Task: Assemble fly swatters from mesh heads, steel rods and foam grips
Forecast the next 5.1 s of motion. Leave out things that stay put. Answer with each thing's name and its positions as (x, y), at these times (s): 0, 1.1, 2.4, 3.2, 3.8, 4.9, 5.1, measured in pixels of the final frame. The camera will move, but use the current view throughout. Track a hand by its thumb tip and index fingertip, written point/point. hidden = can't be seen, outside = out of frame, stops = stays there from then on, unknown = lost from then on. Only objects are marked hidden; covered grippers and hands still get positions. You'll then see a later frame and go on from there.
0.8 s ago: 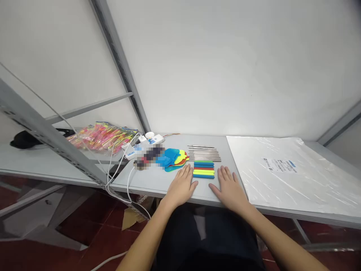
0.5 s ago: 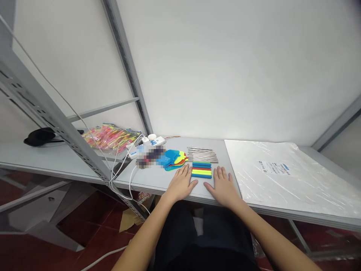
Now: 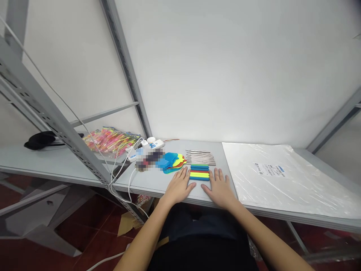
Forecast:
blue mesh swatter head: (170, 158) (170, 158) (170, 158) (167, 159) (167, 158) (174, 185) (176, 185)
telescopic steel rod: (198, 151) (198, 151) (198, 151) (194, 152) (193, 148) (196, 171) (197, 173)
left hand: (196, 184)/(192, 171) (195, 184)/(190, 171) (188, 180)/(191, 173) (166, 168)/(169, 164) (164, 166)/(168, 162) (182, 162)/(183, 166) (184, 162)/(186, 165)

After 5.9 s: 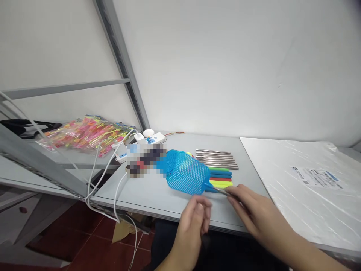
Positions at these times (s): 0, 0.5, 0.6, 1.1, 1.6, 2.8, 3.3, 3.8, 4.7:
blue mesh swatter head: (188, 175) (172, 191) (166, 188) (159, 180) (135, 181) (157, 155) (161, 158) (183, 153) (216, 161)
telescopic steel rod: (225, 193) (212, 213) (209, 214) (200, 207) (185, 189) (224, 186) (215, 187) (226, 184) (258, 204)
blue foam grip: (221, 172) (221, 172) (221, 172) (221, 172) (217, 172) (248, 202) (241, 205) (242, 202) hidden
left hand: (200, 206)/(212, 212) (185, 192)/(196, 189) (178, 188)/(191, 186) (172, 181)/(182, 179) (170, 178)/(180, 182) (193, 165)/(202, 176) (200, 171)/(210, 184) (206, 173)/(221, 174) (241, 187)/(256, 194)
right hand: (232, 201)/(224, 194) (216, 221)/(208, 214) (215, 223)/(208, 220) (213, 216)/(216, 230) (222, 181)/(216, 174) (248, 204)/(238, 200) (242, 208)/(234, 208) (245, 205)/(235, 206) (250, 212)/(242, 224)

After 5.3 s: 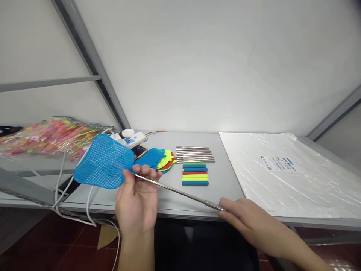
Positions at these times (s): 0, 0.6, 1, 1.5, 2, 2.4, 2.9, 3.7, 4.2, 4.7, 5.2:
blue mesh swatter head: (105, 163) (72, 156) (68, 137) (44, 108) (62, 100) (29, 94) (77, 115) (56, 152) (83, 170) (149, 168) (113, 170)
telescopic steel rod: (179, 192) (189, 189) (179, 174) (177, 158) (171, 152) (167, 151) (207, 173) (219, 181) (221, 185) (244, 194) (220, 191)
blue foam grip: hidden hidden hidden hidden hidden hidden outside outside (343, 205) (342, 222) (325, 222)
left hand: (126, 168)/(139, 172) (150, 175)/(167, 183) (193, 172)/(207, 171) (156, 143)/(168, 152) (180, 150)/(189, 157) (171, 146)/(182, 153) (198, 161)/(207, 168) (127, 160)/(139, 161) (114, 172)/(137, 170) (160, 172)/(176, 163) (123, 168)/(132, 163)
right hand: (219, 211)/(229, 223) (239, 206)/(252, 217) (240, 198)/(245, 207) (261, 193)/(270, 203) (246, 188)/(254, 195) (267, 192)/(273, 201) (253, 195)/(255, 201) (272, 195)/(272, 195) (262, 191)/(259, 189) (252, 198)/(250, 198) (255, 201)/(254, 199)

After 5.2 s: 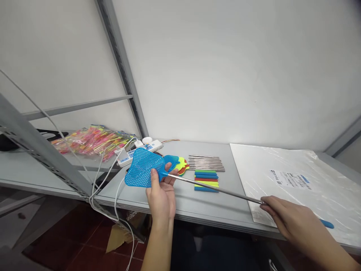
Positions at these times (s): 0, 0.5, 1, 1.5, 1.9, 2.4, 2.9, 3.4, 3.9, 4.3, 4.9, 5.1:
blue mesh swatter head: (145, 168) (182, 171) (168, 169) (171, 163) (178, 163) (236, 148) (238, 153) stops
telescopic steel rod: (231, 193) (217, 192) (204, 193) (200, 194) (206, 194) (248, 166) (245, 167) (243, 167) (239, 167) stops
blue foam grip: (326, 224) (266, 213) (228, 207) (218, 212) (222, 212) (255, 178) (253, 181) (250, 185) (248, 188) stops
telescopic steel rod: hidden hidden hidden hidden hidden (204, 154) (204, 154) (204, 154) (204, 154) (204, 155) (198, 149) (205, 143)
left hand: (152, 167)/(158, 164) (193, 177)/(203, 175) (176, 174)/(186, 171) (182, 172)/(190, 171) (191, 172)/(198, 175) (213, 182)/(219, 181) (190, 174)/(192, 173) (197, 175)/(200, 172) (201, 180)/(203, 181) (197, 189)/(200, 188) (198, 197)/(198, 192) (200, 196)/(199, 195)
right hand: (266, 209)/(265, 207) (225, 201)/(221, 201) (226, 210)/(233, 221) (216, 212)/(213, 229) (217, 215)/(220, 225) (255, 178)/(252, 173) (250, 181)/(245, 172) (247, 178)/(243, 171) (235, 168)/(232, 167) (211, 157)/(210, 160) (201, 150)/(203, 151) (207, 148)/(208, 147)

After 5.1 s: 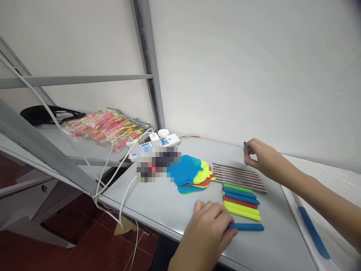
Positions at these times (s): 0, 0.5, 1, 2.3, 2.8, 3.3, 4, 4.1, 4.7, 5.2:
telescopic steel rod: (245, 149) hidden hidden hidden hidden outside outside (321, 255) (177, 192) (152, 189)
blue foam grip: (246, 227) (276, 242) (277, 233) (270, 243) (264, 258) outside (249, 269) (257, 263) (180, 243) (155, 229)
left hand: (236, 230)/(234, 227) (260, 233)/(253, 223) (308, 255)/(276, 235) (272, 247)/(281, 242) (265, 257)/(275, 262) (224, 211)/(257, 232) (224, 211)/(240, 229) (246, 227)/(255, 238) (182, 203)/(192, 212) (158, 195)/(169, 201)
right hand: (245, 155)/(245, 154) (359, 233)/(349, 226) outside outside (301, 255)/(291, 257) outside (311, 221)/(294, 255) (299, 214)/(290, 234) (203, 198)/(198, 186) (188, 189)/(186, 181)

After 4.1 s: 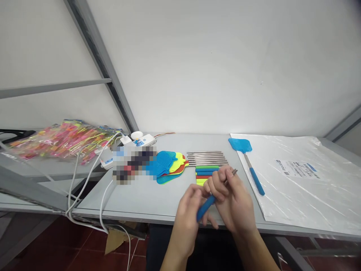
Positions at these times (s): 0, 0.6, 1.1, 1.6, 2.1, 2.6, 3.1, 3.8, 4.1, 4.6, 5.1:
telescopic steel rod: (225, 183) (147, 177) (129, 182) (179, 181) (220, 192) (225, 199) (230, 205) (219, 202) (216, 199) (229, 198) (243, 197)
blue foam grip: (205, 207) (153, 214) (135, 213) (168, 211) (200, 209) (206, 216) (211, 221) (202, 218) (202, 216) (179, 222) (177, 229)
blue mesh swatter head: (162, 163) (162, 163) (160, 168) (247, 138) (258, 167) (264, 173) (271, 174) (254, 174) (248, 172) (255, 180) (296, 175)
left hand: (202, 189)/(210, 196) (152, 188)/(162, 192) (132, 189)/(143, 191) (175, 191)/(186, 201) (213, 202)/(219, 202) (218, 213)/(226, 203) (226, 219)/(232, 210) (215, 214)/(219, 216) (212, 212)/(215, 208) (223, 197)/(227, 191) (226, 205)/(228, 209)
right hand: (228, 168)/(224, 182) (171, 180)/(168, 173) (164, 180)/(162, 174) (238, 157)/(240, 161) (246, 177)/(252, 191) (252, 185)/(256, 196) (258, 183)/(262, 196) (240, 181)/(247, 196) (234, 182)/(241, 198) (232, 188)/(235, 207) (269, 179)/(275, 197)

